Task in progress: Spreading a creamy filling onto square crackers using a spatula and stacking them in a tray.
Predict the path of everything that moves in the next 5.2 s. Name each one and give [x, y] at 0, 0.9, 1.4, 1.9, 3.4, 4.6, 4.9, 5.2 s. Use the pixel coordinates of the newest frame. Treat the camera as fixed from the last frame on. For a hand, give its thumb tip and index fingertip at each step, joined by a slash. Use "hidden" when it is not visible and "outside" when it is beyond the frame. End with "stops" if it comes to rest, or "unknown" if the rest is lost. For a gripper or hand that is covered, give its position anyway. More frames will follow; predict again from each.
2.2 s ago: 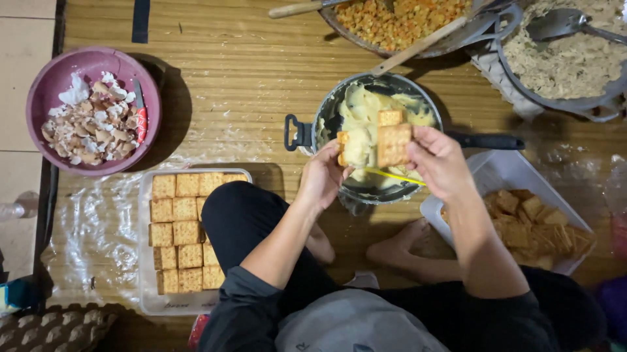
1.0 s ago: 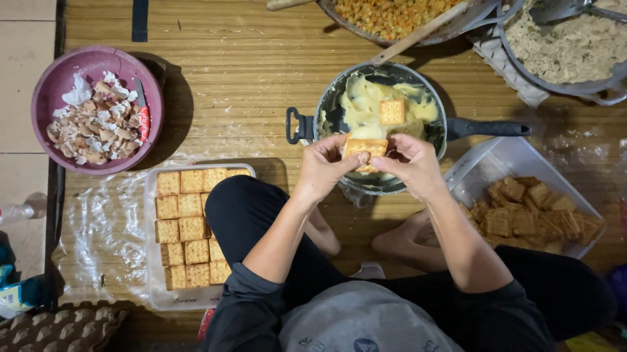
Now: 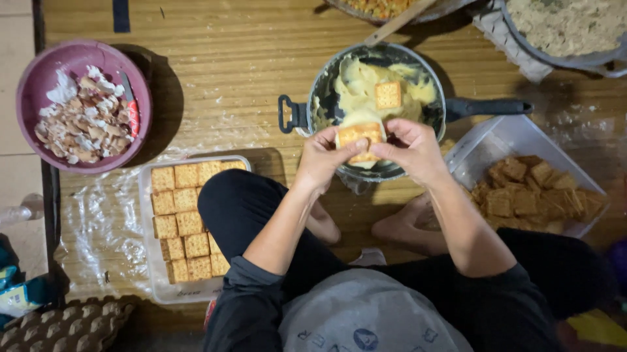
yellow spatula: hidden [390, 170] [419, 191] [390, 145] [403, 139] [424, 158] [434, 149] [385, 146]
cream-filled cracker sandwich: [360, 141] [337, 129] [341, 135] [351, 144] [361, 143] [347, 138] [357, 138] [353, 146]
left hand: [371, 142]/[360, 130] [344, 125]/[333, 127] [357, 139]/[340, 133] [363, 149]/[356, 130] [369, 155]/[359, 122] [364, 136]/[346, 132] [368, 146]/[359, 132] [368, 148]/[364, 133]
right hand: [364, 152]/[373, 134] [393, 177]/[393, 171] [424, 196]/[425, 196] [394, 156]/[407, 157] [401, 152]/[412, 160] [427, 161]/[430, 169] [435, 157]/[449, 165] [391, 155]/[405, 158]

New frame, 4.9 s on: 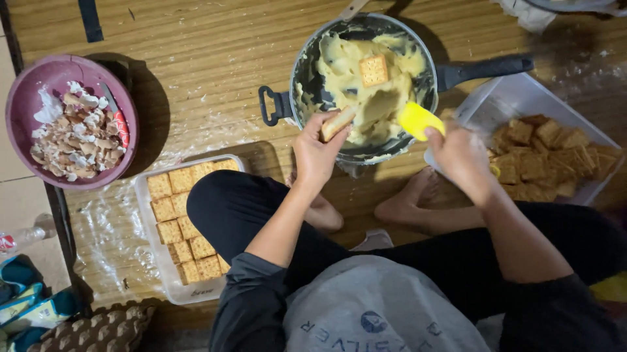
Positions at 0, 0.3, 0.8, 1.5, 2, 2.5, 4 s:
yellow spatula: [423, 123] [366, 128] [400, 114] [373, 127] [408, 116] [417, 116] [428, 132]
cream-filled cracker sandwich: [337, 123] [333, 133] [349, 130] [339, 130] [342, 126] [343, 129] [333, 128]
left hand: [350, 131]/[338, 116] [349, 132]/[342, 117] [363, 135]/[353, 122] [346, 135]/[341, 119] [354, 132]/[339, 118] [354, 137]/[341, 119] [351, 132]/[334, 121]
right hand: [425, 132]/[442, 138] [372, 137]/[389, 138] [402, 123]/[416, 129] [379, 137]/[398, 133] [412, 122]/[424, 128] [417, 125]/[435, 133] [433, 137]/[441, 144]

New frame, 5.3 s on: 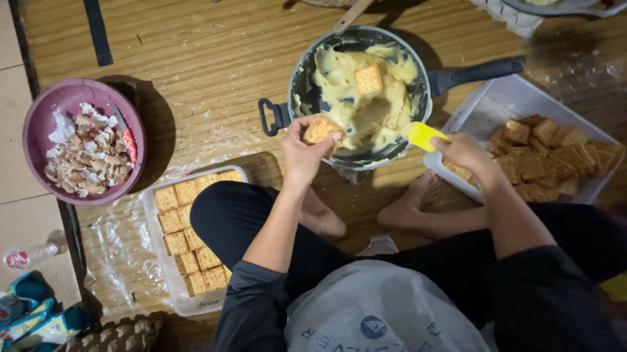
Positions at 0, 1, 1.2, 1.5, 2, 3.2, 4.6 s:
yellow spatula: [429, 138] [388, 120] [417, 125] [432, 132] [389, 121] [425, 132] [426, 133]
cream-filled cracker sandwich: [323, 132] [341, 133] [337, 131] [321, 130] [340, 133] [334, 131] [328, 135]
left hand: [339, 136]/[317, 123] [353, 139]/[341, 127] [349, 137]/[335, 124] [337, 133]/[319, 118] [351, 141]/[341, 125] [346, 137]/[329, 115] [337, 134]/[319, 125]
right hand: [433, 142]/[442, 152] [387, 130]/[401, 133] [423, 129]/[434, 136] [435, 135]/[442, 141] [387, 133]/[405, 137] [429, 140]/[437, 150] [430, 137]/[439, 146]

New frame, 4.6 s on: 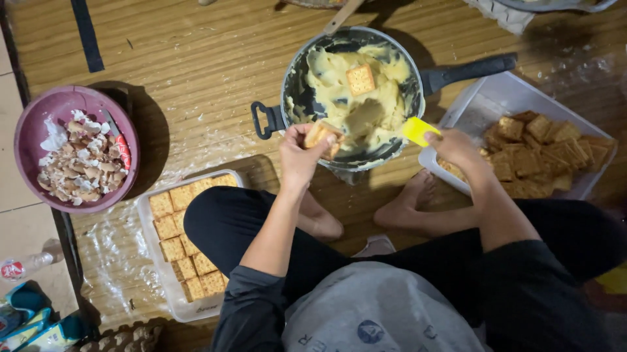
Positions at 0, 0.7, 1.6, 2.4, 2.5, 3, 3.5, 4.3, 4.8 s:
yellow spatula: [422, 133] [358, 135] [422, 131] [396, 120] [401, 122] [397, 134] [392, 149] [422, 120] [524, 90]
cream-filled cracker sandwich: [324, 139] [328, 139] [335, 140] [338, 138] [332, 141] [103, 245] [215, 253] hidden hidden
left hand: [333, 138]/[314, 129] [340, 141]/[331, 127] [340, 139]/[326, 121] [344, 146]/[333, 132] [340, 148]/[328, 134] [104, 246]/[101, 245] [207, 257]/[208, 261] [236, 233]/[236, 233] unknown
right hand: [426, 137]/[436, 146] [365, 142]/[381, 144] [425, 137]/[434, 148] [399, 128]/[416, 135] [406, 129]/[425, 136] unknown

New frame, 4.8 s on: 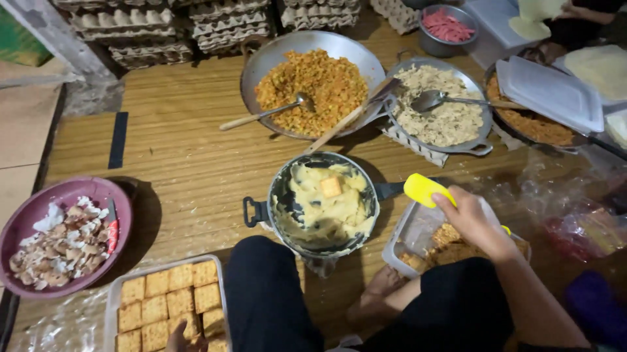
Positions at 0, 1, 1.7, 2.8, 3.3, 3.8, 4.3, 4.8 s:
yellow spatula: [431, 193] [469, 190] [462, 202] [356, 240] [326, 244] [330, 206] [305, 220] [322, 219]
square cracker: [331, 187] [331, 187] [319, 193] [245, 206] [262, 206] [294, 211] [285, 209] [280, 211]
right hand: [434, 196]/[445, 204] [476, 199]/[492, 213] [469, 207]/[487, 221] [358, 241]/[366, 244] [319, 234]/[321, 243] [332, 218]/[334, 221] [316, 226]/[315, 216] [339, 224]/[337, 219]

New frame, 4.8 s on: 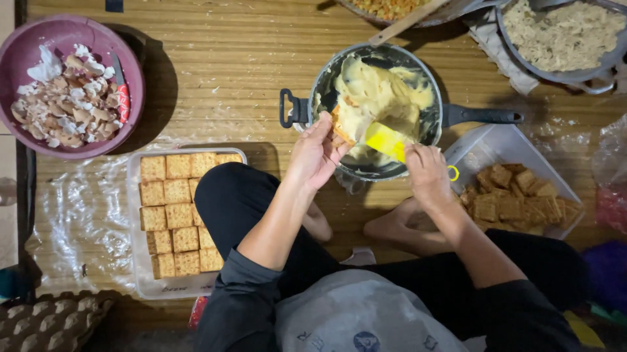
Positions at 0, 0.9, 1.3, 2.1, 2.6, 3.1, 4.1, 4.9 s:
yellow spatula: [390, 144] [372, 156] [350, 149] [375, 107] [377, 126] [396, 143] [402, 127] [396, 114]
square cracker: [345, 125] [293, 96] [289, 95] [307, 106] [351, 131] [355, 136] [364, 139] [358, 137]
left hand: [325, 115]/[340, 116] [267, 101]/[284, 95] [261, 98]/[280, 94] [281, 102]/[301, 98] [331, 116]/[350, 120] [334, 122]/[347, 127] [349, 124]/[361, 131] [342, 122]/[354, 124]
right hand: [410, 156]/[409, 148] [372, 158]/[383, 162] [354, 153]/[358, 160] [376, 112]/[369, 121] [383, 134]/[382, 130] [414, 147]/[410, 141] [412, 145]/[411, 140] [417, 130]/[417, 125]

